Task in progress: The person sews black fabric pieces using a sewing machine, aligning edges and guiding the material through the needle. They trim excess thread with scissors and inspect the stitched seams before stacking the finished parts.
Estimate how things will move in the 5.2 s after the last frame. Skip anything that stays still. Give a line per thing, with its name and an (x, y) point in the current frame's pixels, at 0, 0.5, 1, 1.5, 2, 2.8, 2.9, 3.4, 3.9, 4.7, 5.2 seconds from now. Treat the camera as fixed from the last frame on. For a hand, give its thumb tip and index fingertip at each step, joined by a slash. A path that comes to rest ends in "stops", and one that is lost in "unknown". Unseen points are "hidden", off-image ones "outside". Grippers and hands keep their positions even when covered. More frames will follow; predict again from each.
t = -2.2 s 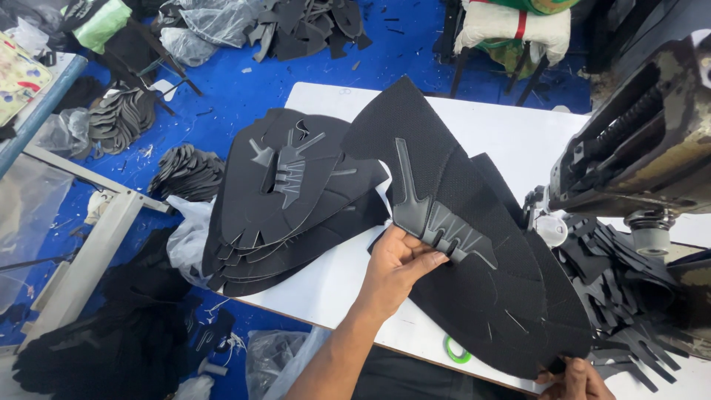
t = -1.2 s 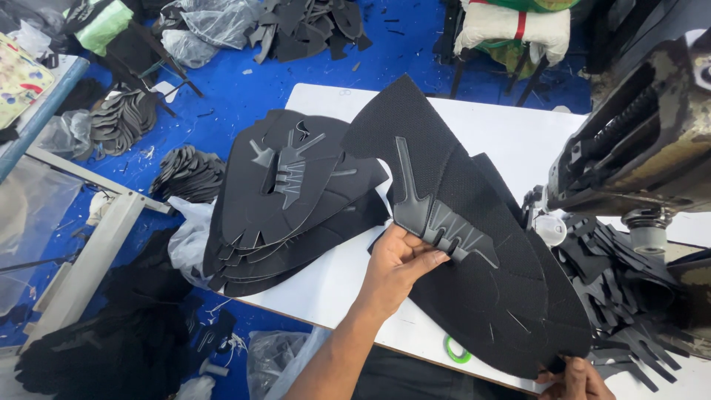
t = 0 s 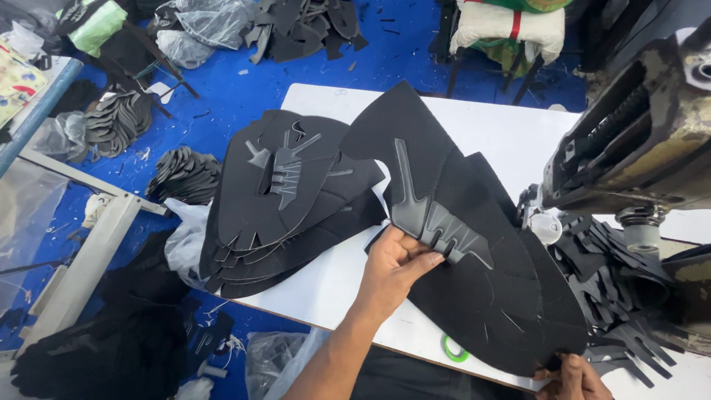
black shoe upper with grey trim: (447, 229) (456, 232) (463, 228) (472, 243) (460, 229) (469, 226) stops
black shoe upper with grey trim: (549, 283) (544, 279) (523, 284) (526, 285) (505, 283) (515, 283) (515, 283) (519, 284) stops
left hand: (438, 256)/(434, 232) (434, 250)/(427, 223) (425, 252)/(429, 215) (437, 246)/(444, 232) (424, 230)/(427, 211) (435, 229)/(438, 210) (434, 228)/(439, 210) (435, 225)/(442, 208) (434, 224)/(444, 206) (427, 223)/(442, 204) (429, 225)/(443, 210)

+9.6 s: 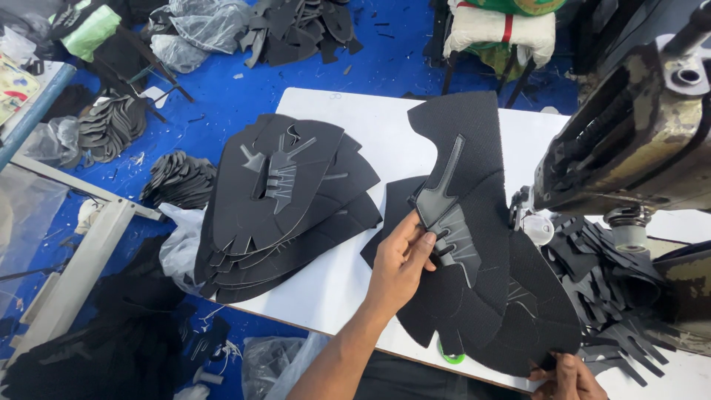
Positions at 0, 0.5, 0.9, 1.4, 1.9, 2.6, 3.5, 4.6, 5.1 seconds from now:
black shoe upper with grey trim: (467, 229) (468, 230) (467, 230) (469, 230) (466, 231) (467, 233) (466, 236) (466, 235) (315, 190)
black shoe upper with grey trim: (520, 284) (520, 284) (520, 285) (521, 285) (519, 285) (520, 287) (524, 288) (524, 287) (496, 273)
left hand: (432, 234)/(433, 204) (437, 242)/(434, 207) (443, 244)/(435, 206) (448, 253)/(436, 204) (449, 256)/(428, 197) (441, 249)/(426, 199) (436, 237)/(438, 225) (448, 258)/(436, 218) (340, 251)/(326, 230)

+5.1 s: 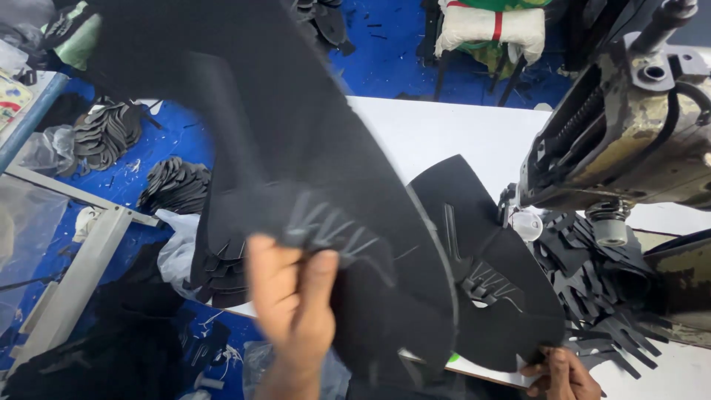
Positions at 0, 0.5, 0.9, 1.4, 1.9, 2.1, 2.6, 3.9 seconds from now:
black shoe upper with grey trim: (306, 194) (182, 178) (304, 201) (324, 202) stops
black shoe upper with grey trim: (489, 272) (477, 271) (473, 269) (479, 278) (472, 284) (464, 283) (449, 281) (470, 281)
left hand: (329, 254)/(314, 234) (208, 236)/(175, 219) (302, 193)/(258, 153) (462, 275)/(465, 263) (467, 289)/(464, 269) (461, 292)/(451, 264) (445, 282)/(431, 258) (473, 289)/(474, 267)
right hand: (561, 354)/(547, 348) (559, 352)/(544, 355) (549, 350)/(537, 350) (527, 356)/(542, 346) (503, 387)/(502, 376) (514, 399)/(507, 390) (524, 370)/(519, 369) (549, 347)/(546, 342)

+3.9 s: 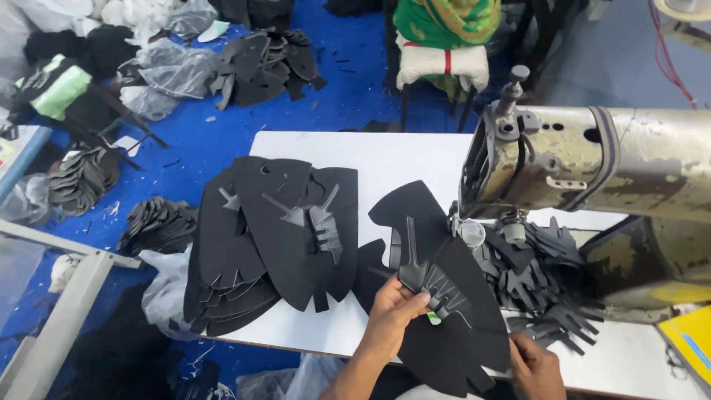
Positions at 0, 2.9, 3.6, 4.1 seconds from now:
black shoe upper with grey trim: (435, 289) (422, 218) (415, 232) (415, 232)
grey comb-shaped overlay piece: (552, 328) (552, 328) (541, 329) (542, 312)
left hand: (424, 294)/(425, 275) (431, 214)/(437, 190) (278, 242)/(250, 232) (281, 232)/(267, 230)

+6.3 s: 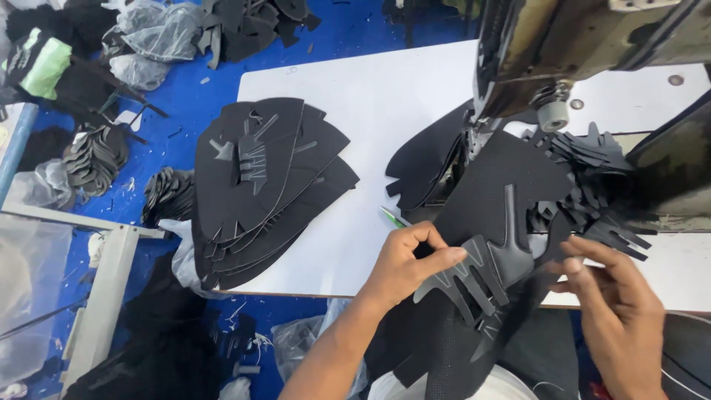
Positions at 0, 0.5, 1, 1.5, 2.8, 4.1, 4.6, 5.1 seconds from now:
left hand: (460, 256)/(447, 261) (469, 259)/(450, 262) (468, 255)/(446, 257) (464, 251)/(444, 255) (450, 269)/(450, 243) (449, 274)/(449, 238) (448, 267)/(450, 238) (456, 262)/(454, 239)
right hand: (569, 267)/(568, 243) (529, 270)/(520, 244) (527, 263)/(511, 246) (498, 271)/(505, 241) (510, 260)/(504, 243) (492, 271)/(501, 243) stops

